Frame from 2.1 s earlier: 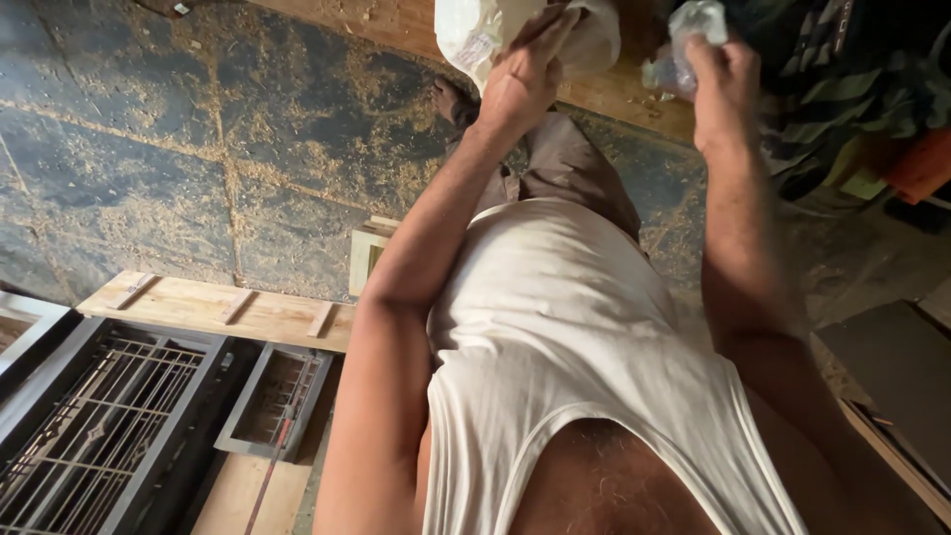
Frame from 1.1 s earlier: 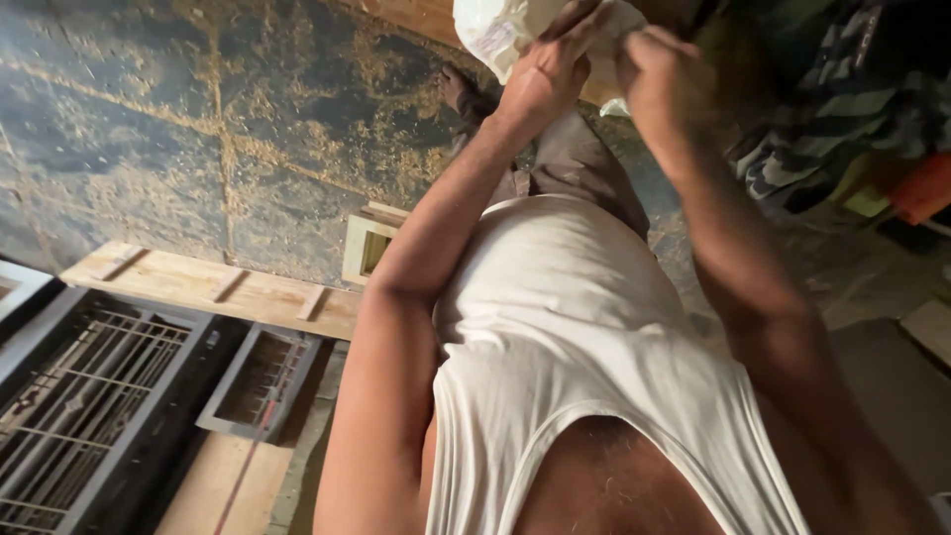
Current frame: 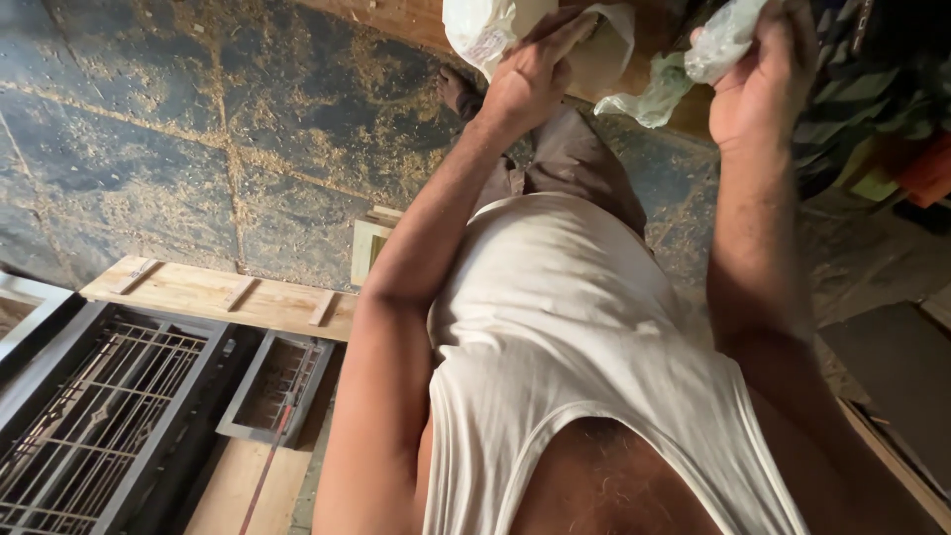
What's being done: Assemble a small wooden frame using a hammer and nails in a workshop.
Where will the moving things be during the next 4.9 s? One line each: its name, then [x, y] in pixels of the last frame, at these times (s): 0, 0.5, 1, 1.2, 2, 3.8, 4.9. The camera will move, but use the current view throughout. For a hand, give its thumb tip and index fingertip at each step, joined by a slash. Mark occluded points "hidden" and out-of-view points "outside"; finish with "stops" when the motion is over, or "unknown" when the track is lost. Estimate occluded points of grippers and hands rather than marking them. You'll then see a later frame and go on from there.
white plastic bag: [493, 30] [496, 32] [480, 37] [480, 37] [480, 37] [520, 40] outside
clear plastic packet of nails: [725, 39] [678, 34] [648, 27] [649, 30] [643, 39] [665, 20] [676, 18]
left hand: [560, 60]/[588, 12] [627, 104]/[628, 26] [592, 33]/[595, 34] [595, 39]/[607, 29] [595, 38]/[612, 41] outside [612, 6]/outside
right hand: [773, 9]/outside [713, 29]/[702, 14] [683, 21]/[680, 3] [682, 22]/[678, 3] [653, 36]/[650, 24] [662, 31]/[670, 25] [626, 2]/outside

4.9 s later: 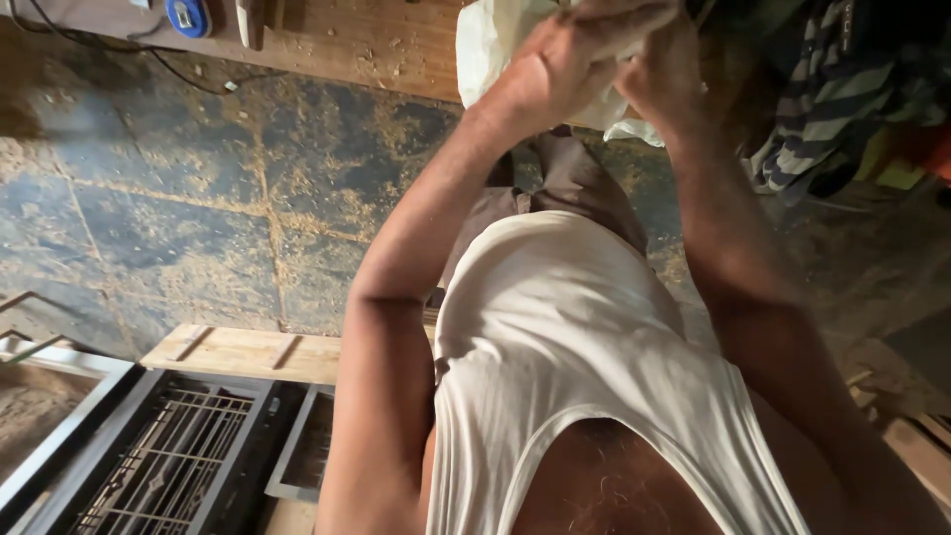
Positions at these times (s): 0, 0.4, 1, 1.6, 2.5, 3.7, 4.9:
white plastic bag: [502, 48] [517, 45] [509, 74] [503, 81] [512, 72] [504, 79] [513, 70]
clear plastic packet of nails: [671, 51] [675, 49] [689, 74] [692, 88] [694, 106] [655, 63] [687, 69]
crumpled pale green plastic bag: [636, 131] [636, 131] [636, 131] [678, 105] hidden hidden hidden
left hand: [612, 48]/[645, 12] [582, 60]/[569, 29] [570, 87]/[590, 61] [579, 106]/[606, 66] [570, 85]/[600, 45] [581, 80]/[603, 48] [589, 69]/[607, 34]
right hand: [624, 45]/[635, 3] [689, 32]/[683, 23] [703, 72]/[692, 66] [595, 108]/[594, 94] [700, 123]/[693, 117] [697, 52]/[675, 63] [693, 62]/[673, 56]

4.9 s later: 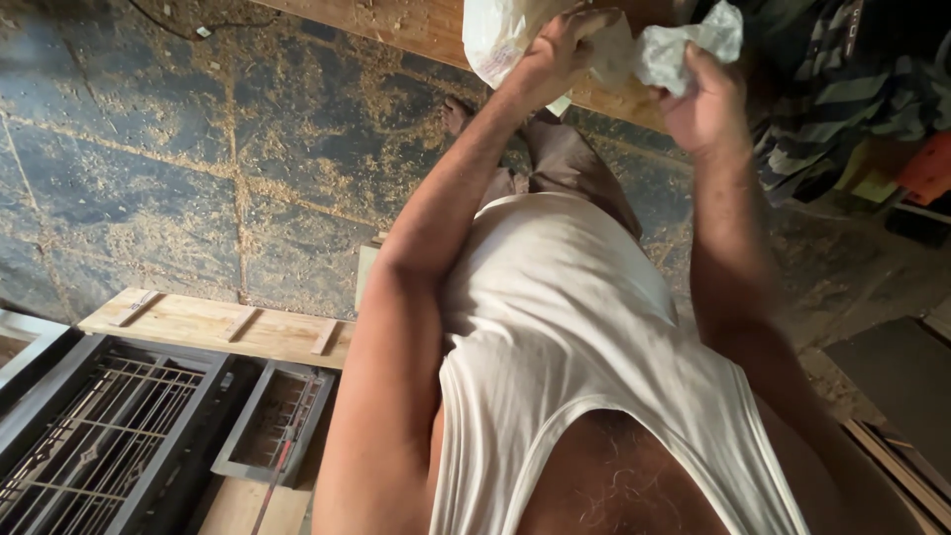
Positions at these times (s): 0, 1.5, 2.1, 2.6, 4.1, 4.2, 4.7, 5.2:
white plastic bag: [508, 36] [499, 32] [519, 40] [604, 26] [536, 55] [544, 69] [597, 144] outside
left hand: [586, 45]/[608, 8] [581, 60]/[608, 28] [492, 78]/outside [477, 55]/[468, 8] [522, 129]/[551, 37] [520, 108]/[551, 28] [570, 235]/[623, 201] [495, 151]/[508, 93]
right hand: [693, 43]/[674, 37] [586, 100]/[579, 68] [604, 59]/[611, 33] [623, 46]/[625, 69] [521, 141]/[539, 108] [556, 150]/[573, 94] [605, 167]/[617, 123] unknown

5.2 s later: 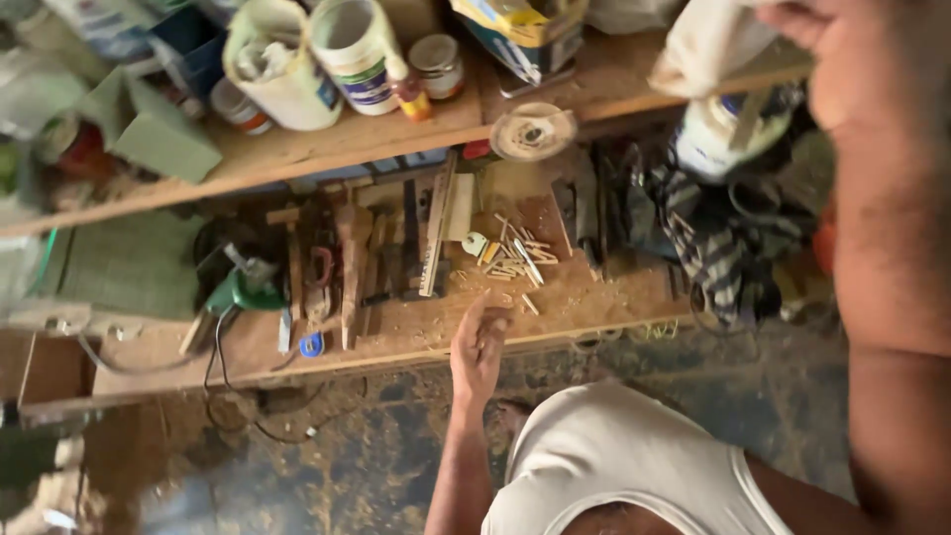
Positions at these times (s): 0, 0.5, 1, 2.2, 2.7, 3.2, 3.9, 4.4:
white plastic bag: [713, 45] [688, 32] [688, 32] hidden hidden hidden hidden hidden
left hand: [501, 325]/[494, 294] [534, 347]/[512, 330] [495, 371]/[503, 326] outside [136, 470]/[146, 470] [55, 455]/[65, 458] [39, 465]/[43, 464] [54, 471]/[62, 469]
right hand: [788, 8]/outside [598, 263]/[586, 255] [532, 423]/[490, 378] [352, 506]/[346, 490] [199, 453]/[199, 442] [154, 456]/[164, 446] [130, 489]/[143, 471] [154, 501]/[166, 480]

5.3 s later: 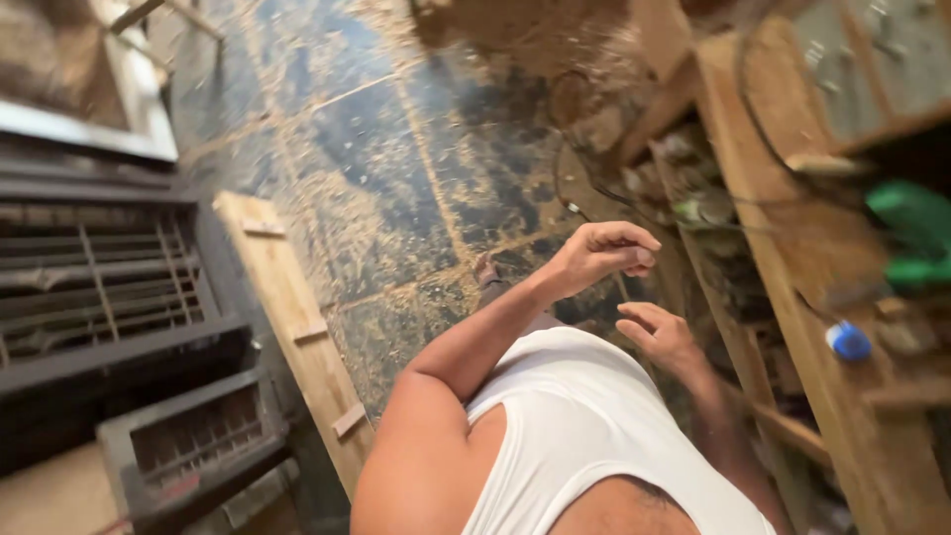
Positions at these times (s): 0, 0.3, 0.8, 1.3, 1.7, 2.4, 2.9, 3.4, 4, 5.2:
left hand: [638, 252]/[650, 247] [472, 185]/[483, 176] [252, 91]/[253, 78] outside outside outside outside outside outside outside
right hand: [620, 324]/[621, 305] [514, 245]/[518, 231] [347, 119]/[354, 113] outside outside outside outside outside outside outside

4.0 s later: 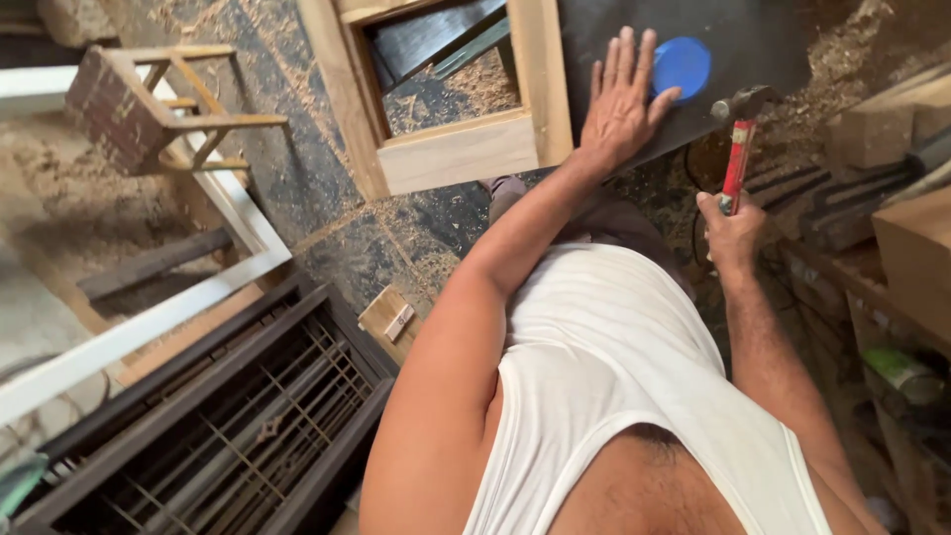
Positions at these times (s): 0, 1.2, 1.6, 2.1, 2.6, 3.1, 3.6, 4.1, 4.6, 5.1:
red-handled claw hammer: [737, 156] [621, 129] [532, 129] [459, 38] [461, 39] [464, 46] [462, 41] [470, 37] [472, 43] [548, 122]
wooden frame with crossbars: [438, 37] [445, 50] [413, 16] [393, 11] stops
left hand: [672, 92]/[640, 34] [483, 191]/[453, 110] [433, 192]/[422, 127] [446, 66]/[424, 9] [448, 58]/[430, 3] [442, 60]/[427, 3] [428, 57]/[426, 3] [425, 53]/[425, 2] [423, 54]/[425, 1] [443, 18]/outside
right hand: [701, 195]/[711, 209] [604, 186]/[608, 186] [518, 189]/[535, 161] [470, 101]/[473, 57] [468, 96]/[470, 55] [466, 98]/[473, 59] [475, 100]/[486, 59] [470, 90]/[479, 49] [480, 106]/[496, 69] [525, 164]/[529, 170]

